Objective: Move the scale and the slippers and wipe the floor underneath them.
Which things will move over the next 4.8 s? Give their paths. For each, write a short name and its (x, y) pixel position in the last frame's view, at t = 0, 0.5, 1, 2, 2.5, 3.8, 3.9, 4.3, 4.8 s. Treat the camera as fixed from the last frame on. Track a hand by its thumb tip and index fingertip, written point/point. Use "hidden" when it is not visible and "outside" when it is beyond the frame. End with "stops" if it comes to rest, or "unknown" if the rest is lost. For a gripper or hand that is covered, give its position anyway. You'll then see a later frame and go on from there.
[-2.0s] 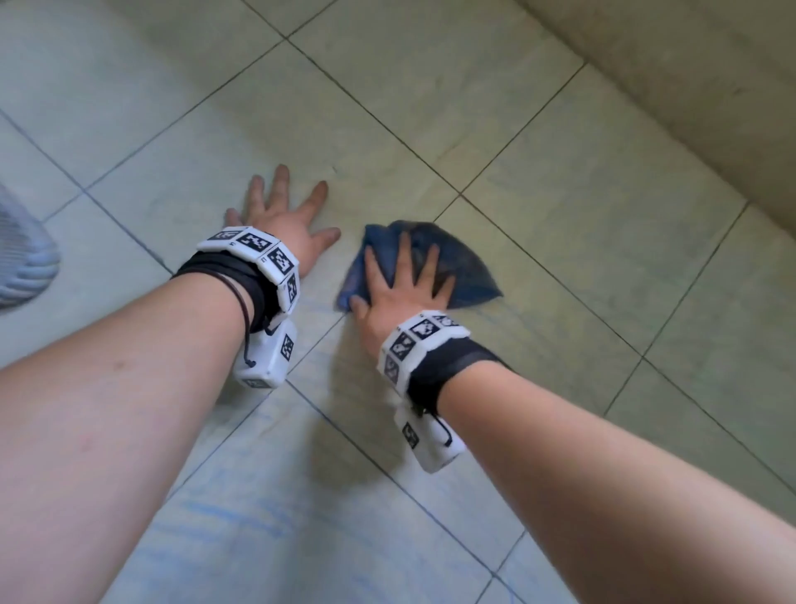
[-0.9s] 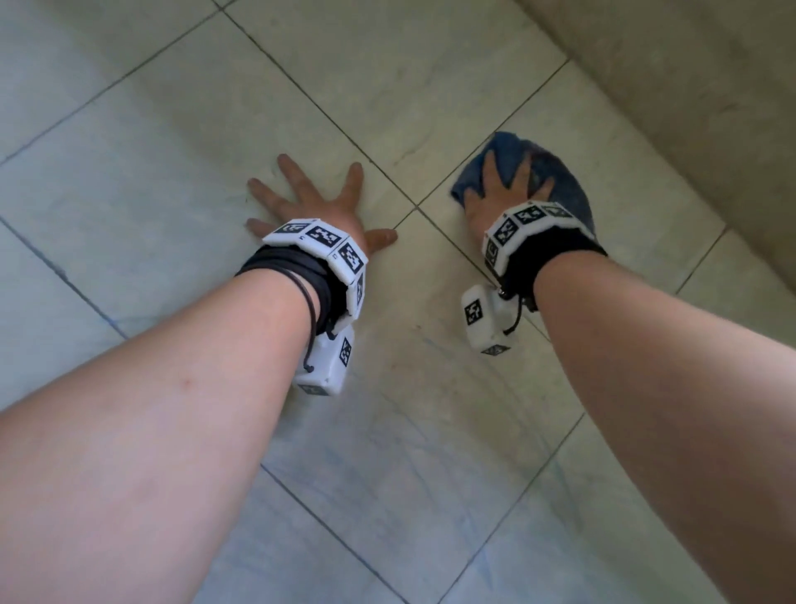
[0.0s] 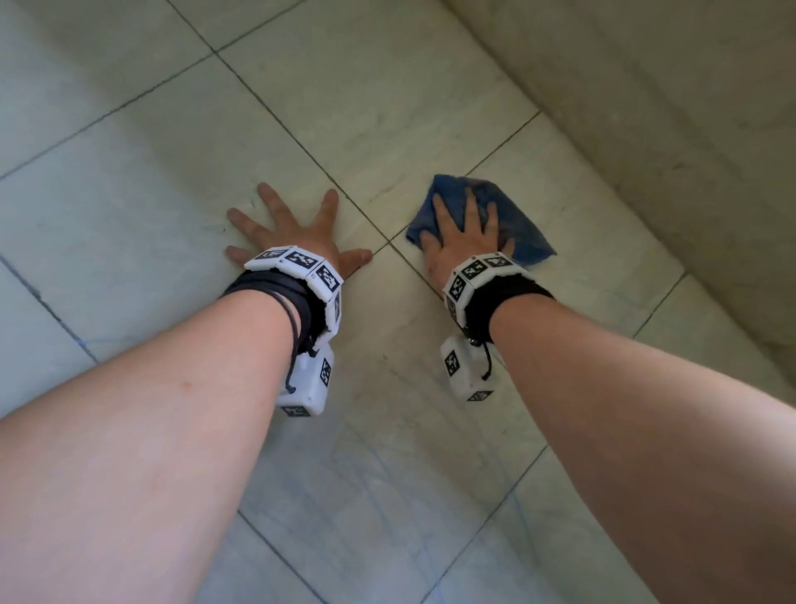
blue cleaning cloth: (479, 220) (542, 302) (474, 366) (490, 363) (525, 377) (466, 379) (467, 375) (422, 373) (446, 379)
left hand: (372, 246)/(329, 188) (425, 247)/(416, 200) (414, 257)/(409, 208) (338, 307)/(334, 257) (348, 310)/(336, 257) (371, 318)/(358, 263) (367, 317)/(358, 264) (345, 311)/(347, 261) (348, 310)/(346, 260)
right hand: (424, 233)/(434, 196) (485, 292)/(515, 263) (406, 363)/(441, 323) (424, 369)/(444, 324) (457, 374)/(484, 332) (403, 399)/(412, 345) (402, 394)/(410, 341) (364, 399)/(364, 350) (389, 404)/(393, 353)

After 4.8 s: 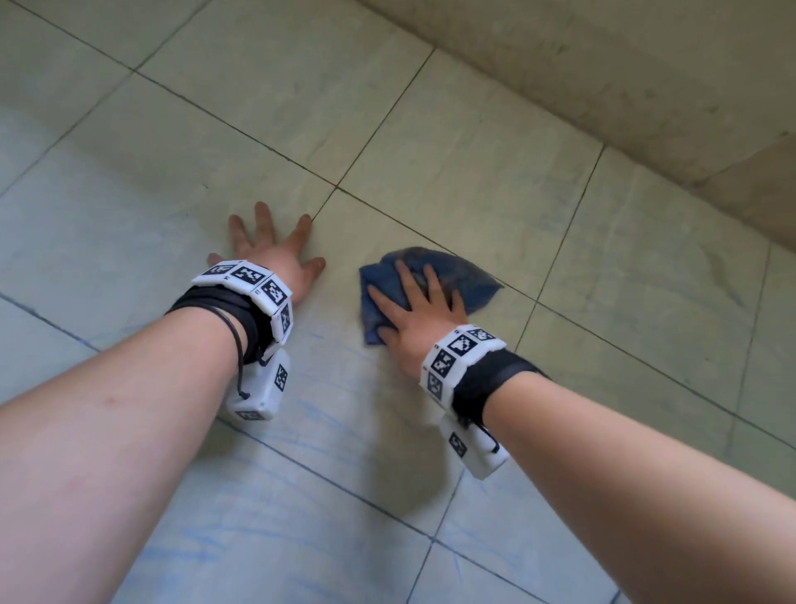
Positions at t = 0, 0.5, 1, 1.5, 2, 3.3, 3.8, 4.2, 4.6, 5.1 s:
blue cleaning cloth: (424, 289) (617, 262) (576, 207) (515, 185) (591, 204) (529, 281) (586, 309) (592, 300) (570, 304) (701, 286)
left hand: (320, 258)/(306, 218) (451, 249)/(429, 202) (459, 248)/(427, 188) (467, 241)/(426, 181) (467, 243)/(429, 181) (428, 258)/(410, 209) (431, 271)/(413, 225) (431, 272)/(413, 226) (484, 274)/(470, 230) (546, 263)/(523, 208)
right hand: (380, 325)/(371, 283) (564, 256)/(587, 234) (521, 214)/(534, 185) (470, 209)/(469, 174) (542, 214)/(551, 186) (465, 306)/(478, 260) (523, 320)/(537, 281) (533, 311)/(541, 276) (517, 323)/(518, 281) (650, 274)/(676, 259)

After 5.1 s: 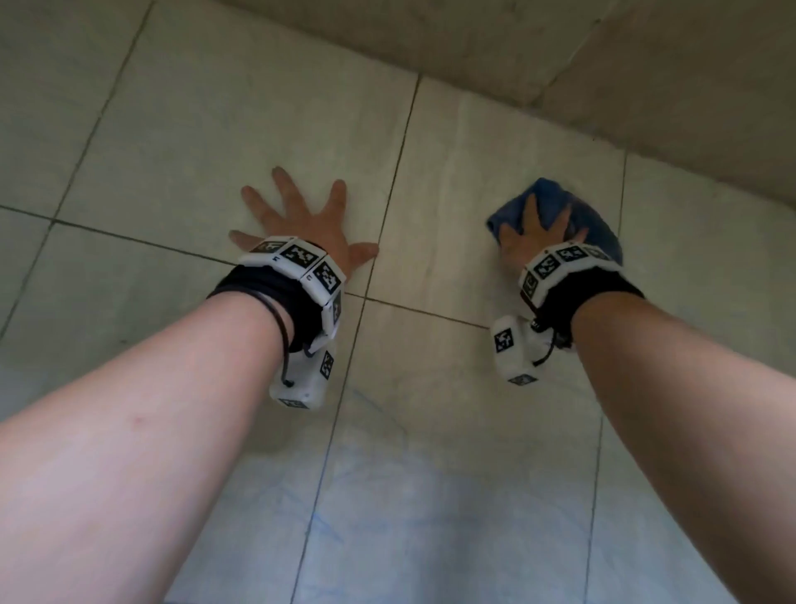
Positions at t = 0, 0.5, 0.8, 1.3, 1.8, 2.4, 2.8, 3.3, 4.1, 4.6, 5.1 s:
blue cleaning cloth: (555, 224) (587, 187) (457, 166) (546, 196) (440, 286) (477, 306) (451, 334) (445, 342) (558, 326) (568, 297) (591, 192)
left hand: (376, 243)/(337, 180) (389, 232)/(341, 169) (390, 232)/(341, 169) (386, 235)/(345, 168) (322, 268)/(306, 209) (287, 301)/(266, 242) (304, 320)/(280, 261) (316, 317)/(289, 261) (400, 316)/(377, 258) (458, 282)/(433, 227) (484, 270)/(449, 210)
right hand: (500, 224)/(529, 196) (519, 193)/(532, 173) (404, 188)/(410, 158) (488, 200)/(511, 169) (375, 305)/(396, 257) (414, 327)/(427, 281) (393, 368)/(395, 316) (387, 381)/(387, 325) (498, 337)/(510, 294) (508, 313)/(513, 270) (537, 206)/(554, 173)

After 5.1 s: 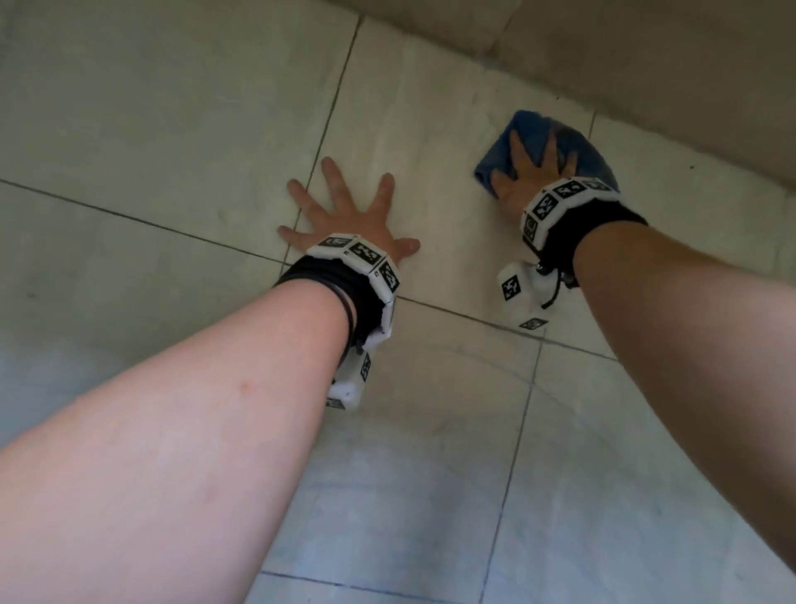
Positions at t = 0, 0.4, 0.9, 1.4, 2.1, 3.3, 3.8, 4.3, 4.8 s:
blue cleaning cloth: (546, 158) (553, 184) (548, 248) (424, 336) (473, 334) (599, 255) (513, 369) (586, 292) (673, 329)
left hand: (420, 240)/(387, 173) (419, 240)/(387, 171) (421, 240)/(394, 169) (373, 253)/(369, 188) (388, 294)/(367, 223) (480, 277)/(471, 217) (451, 297)/(451, 245) (475, 302)/(473, 235) (490, 300)/(480, 230)
right hand: (486, 172)/(512, 136) (492, 203)/(506, 164) (482, 246)/(511, 212) (353, 343)/(386, 294) (410, 349)/(422, 300) (537, 249)/(564, 219) (448, 374)/(475, 329) (524, 289)/(544, 255) (617, 304)/(640, 290)

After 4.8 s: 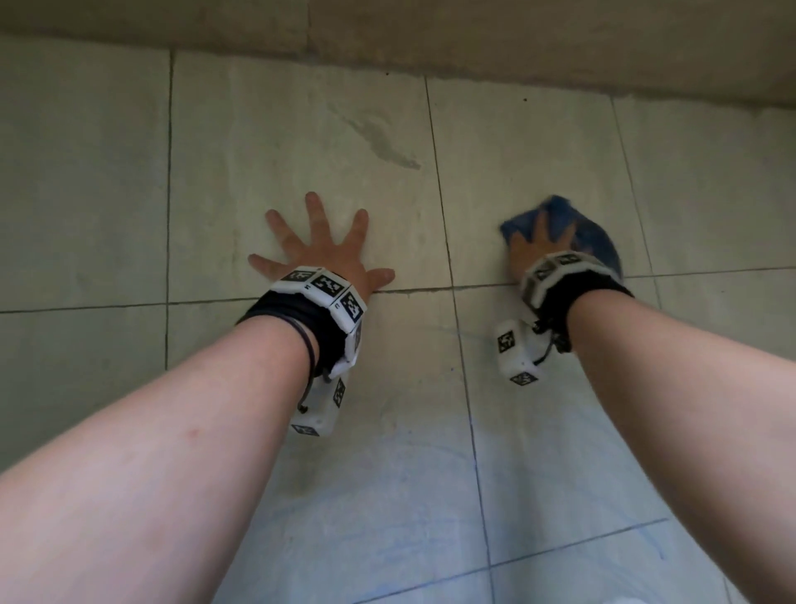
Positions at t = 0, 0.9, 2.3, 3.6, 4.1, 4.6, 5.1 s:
blue cleaning cloth: (563, 239) (540, 290) (452, 328) (644, 437) (566, 386) (557, 352) (566, 318)
left hand: (393, 270)/(361, 210) (398, 271)/(378, 222) (360, 315)/(363, 259) (441, 350)/(420, 285) (453, 352)/(440, 291) (466, 353)/(450, 282) (474, 355)/(456, 267)
right hand: (509, 234)/(526, 217) (489, 287)/(508, 257) (398, 337)/(421, 295) (590, 414)/(612, 386) (514, 389)/(529, 350) (500, 353)/(518, 314) (511, 310)/(535, 279)

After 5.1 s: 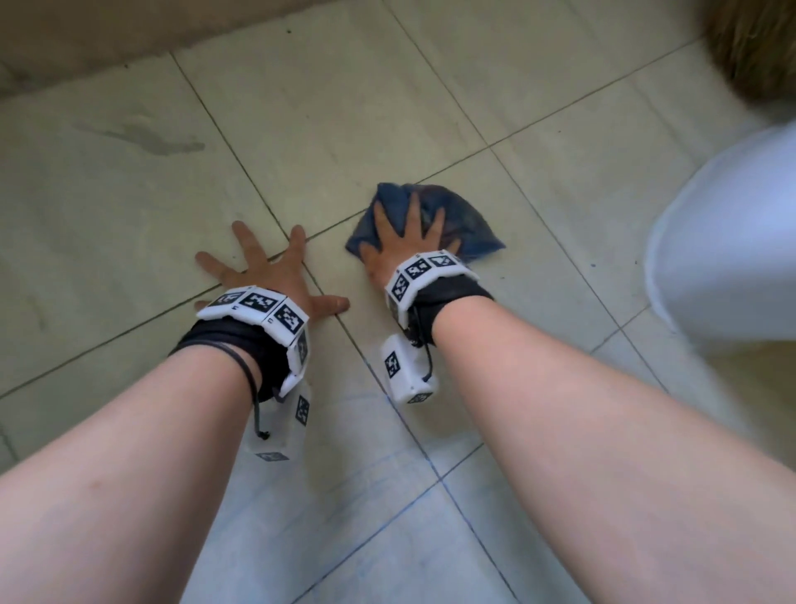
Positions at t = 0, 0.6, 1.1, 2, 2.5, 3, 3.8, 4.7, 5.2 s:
blue cleaning cloth: (422, 224) (442, 245) (447, 301) (517, 342) (588, 358) (317, 356) (307, 341) (136, 444) (427, 326)
left hand: (351, 300)/(298, 227) (352, 301)/(299, 227) (339, 295)/(297, 245) (376, 309)/(345, 256) (347, 308)/(314, 256) (199, 341)/(159, 289) (74, 404)/(27, 352) (9, 463)/outside (224, 356)/(193, 298)
right hand: (366, 242)/(380, 202) (387, 257)/(404, 218) (392, 324)/(396, 278) (454, 344)/(483, 304) (527, 337)/(561, 313) (246, 404)/(253, 343) (247, 383)/(250, 329) (74, 539)/(47, 476) (372, 342)/(389, 297)

